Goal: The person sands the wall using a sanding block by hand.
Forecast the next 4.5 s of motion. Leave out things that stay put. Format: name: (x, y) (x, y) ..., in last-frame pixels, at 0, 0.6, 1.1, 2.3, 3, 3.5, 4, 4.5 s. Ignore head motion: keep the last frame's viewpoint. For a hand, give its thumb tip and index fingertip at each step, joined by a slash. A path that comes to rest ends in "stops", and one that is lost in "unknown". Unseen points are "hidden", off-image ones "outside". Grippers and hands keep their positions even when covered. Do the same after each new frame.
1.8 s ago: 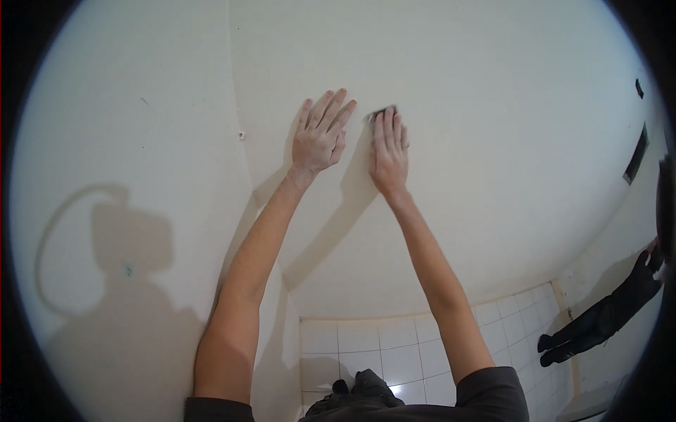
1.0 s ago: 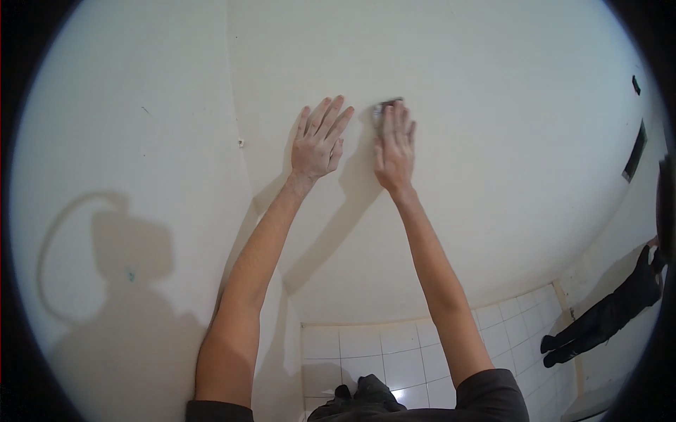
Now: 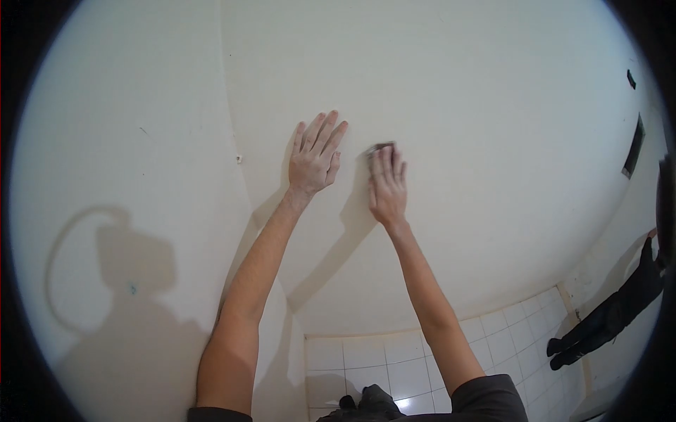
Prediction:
dark brown sanding block: (383, 154) (422, 212) (361, 173) (374, 240) (352, 163) (396, 246) (363, 229) (366, 232)
left hand: (335, 153)/(345, 122) (349, 169)/(344, 125) (337, 155)/(345, 125) stops
right hand: (371, 180)/(378, 151) (404, 221)/(425, 204) (355, 200)/(349, 175) (369, 258)/(364, 239) (349, 198)/(343, 166) (380, 250)/(403, 243) (372, 223)/(364, 221) (350, 228)/(376, 234)

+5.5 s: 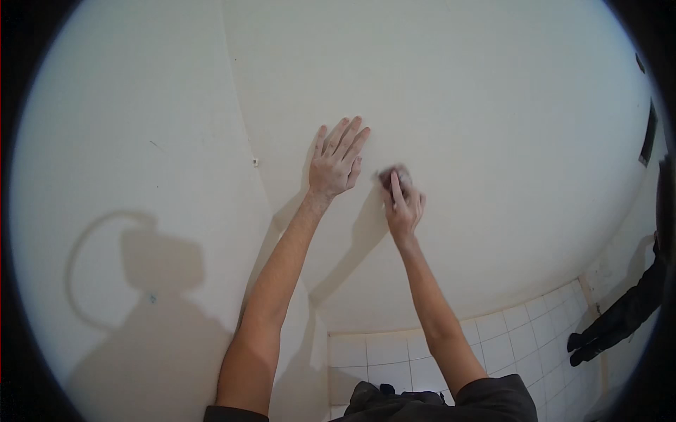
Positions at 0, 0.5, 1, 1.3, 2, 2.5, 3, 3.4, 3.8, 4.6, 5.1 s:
dark brown sanding block: (394, 179) (390, 164) (386, 215) (399, 132) (388, 228) (398, 157) (402, 195) (395, 182) (399, 212) (401, 212) (406, 150)
right hand: (383, 190)/(393, 175) (374, 179)/(377, 156) (364, 226)/(380, 205) (369, 152)/(392, 121) (378, 242)/(379, 219) (376, 175)/(386, 145) (385, 207)/(391, 185) (377, 202)/(388, 173) (379, 229)/(390, 206) (387, 229)/(393, 206) (383, 175)/(394, 146)

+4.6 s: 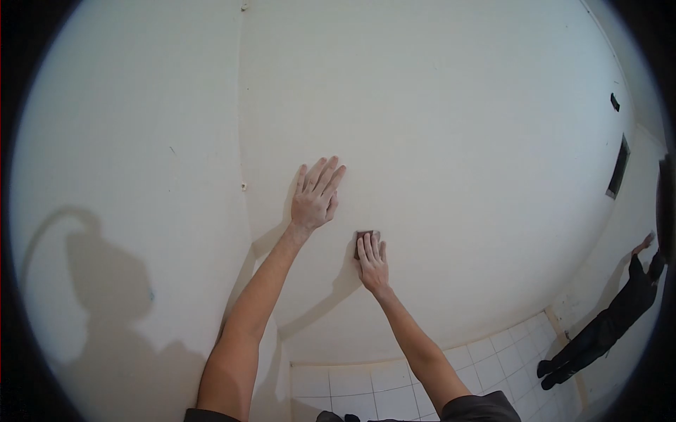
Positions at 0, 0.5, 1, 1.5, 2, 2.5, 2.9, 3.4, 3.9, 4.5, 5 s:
dark brown sanding block: (367, 244) (374, 189) (369, 216) (368, 229) (374, 180) (357, 277) (379, 192) (380, 250) (347, 248) (363, 212) (381, 268)
right hand: (353, 259)/(360, 238) (353, 209)/(365, 184) (357, 236)/(361, 212) (351, 247)/(361, 224) (355, 201)/(368, 173) (346, 292)/(353, 272) (358, 211)/(373, 185) (365, 266)/(375, 245) (341, 266)/(341, 244) (342, 231)/(355, 205) (360, 277)/(382, 262)

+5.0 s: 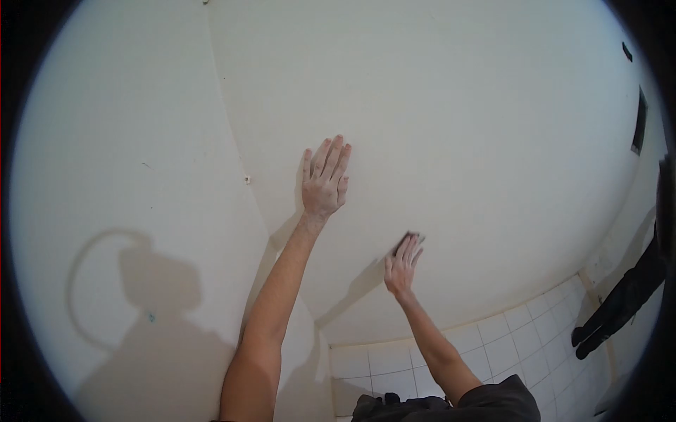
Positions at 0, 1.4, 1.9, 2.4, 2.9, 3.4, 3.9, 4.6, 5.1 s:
dark brown sanding block: (408, 245) (393, 260) (373, 202) (417, 210) (368, 251) (413, 206) (380, 267) (383, 199) (393, 261)
left hand: (344, 173)/(347, 145) (344, 173)/(348, 145) (344, 174)/(347, 144) (344, 173)/(347, 144) (344, 172)/(348, 144) (344, 172)/(346, 144) (362, 186)/(344, 144) (344, 172)/(346, 145) (344, 172)/(347, 143)
right hand: (387, 257)/(408, 238) (381, 275)/(389, 254) (355, 221)/(365, 193) (403, 225)/(410, 204) (357, 270)/(360, 247) (388, 221)/(411, 197) (368, 283)/(375, 261) (361, 215)/(377, 189) (379, 270)/(389, 252)

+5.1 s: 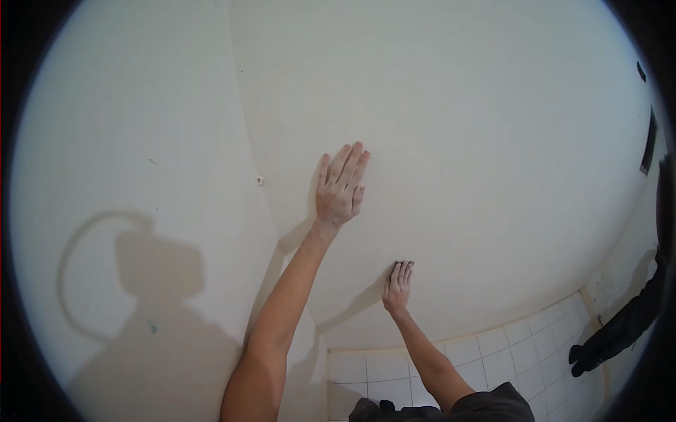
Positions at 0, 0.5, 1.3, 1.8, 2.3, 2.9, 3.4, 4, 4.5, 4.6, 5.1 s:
dark brown sanding block: (401, 271) (384, 216) (394, 278) (405, 208) (390, 272) (413, 207) (406, 265) (369, 243) (403, 246) (404, 230) (378, 262)
right hand: (386, 279)/(398, 262) (366, 232)/(373, 208) (386, 286)/(391, 270) (394, 223)/(398, 199) (381, 286)/(384, 266) (391, 221)/(405, 198) (394, 279)/(401, 259) (356, 261)/(360, 238) (381, 258)/(402, 238) (379, 241)/(402, 220) (379, 275)/(371, 258)

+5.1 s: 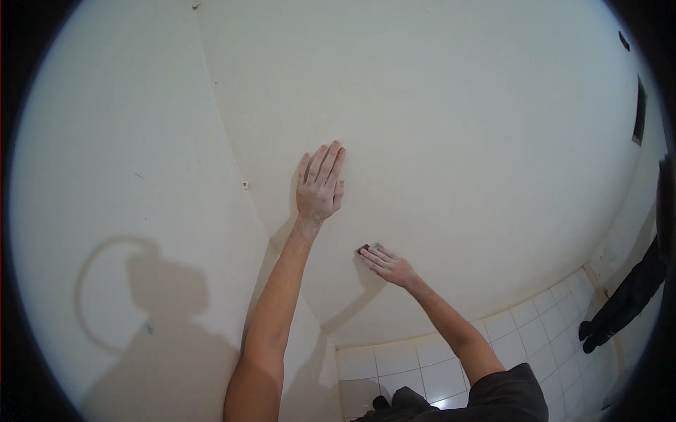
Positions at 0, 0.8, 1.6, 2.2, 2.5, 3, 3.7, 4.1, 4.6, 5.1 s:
dark brown sanding block: (371, 254) (370, 231) (380, 189) (378, 264) (381, 205) (368, 266) (373, 224) (377, 226) (371, 214) (376, 212)
right hand: (374, 268)/(364, 252) (355, 245)/(360, 224) (356, 206)/(369, 177) (368, 279)/(367, 259) (363, 221)/(371, 193) (372, 277)/(359, 266) (374, 241)/(364, 226) (384, 242)/(373, 229) (373, 230)/(361, 215) (375, 229)/(365, 213)

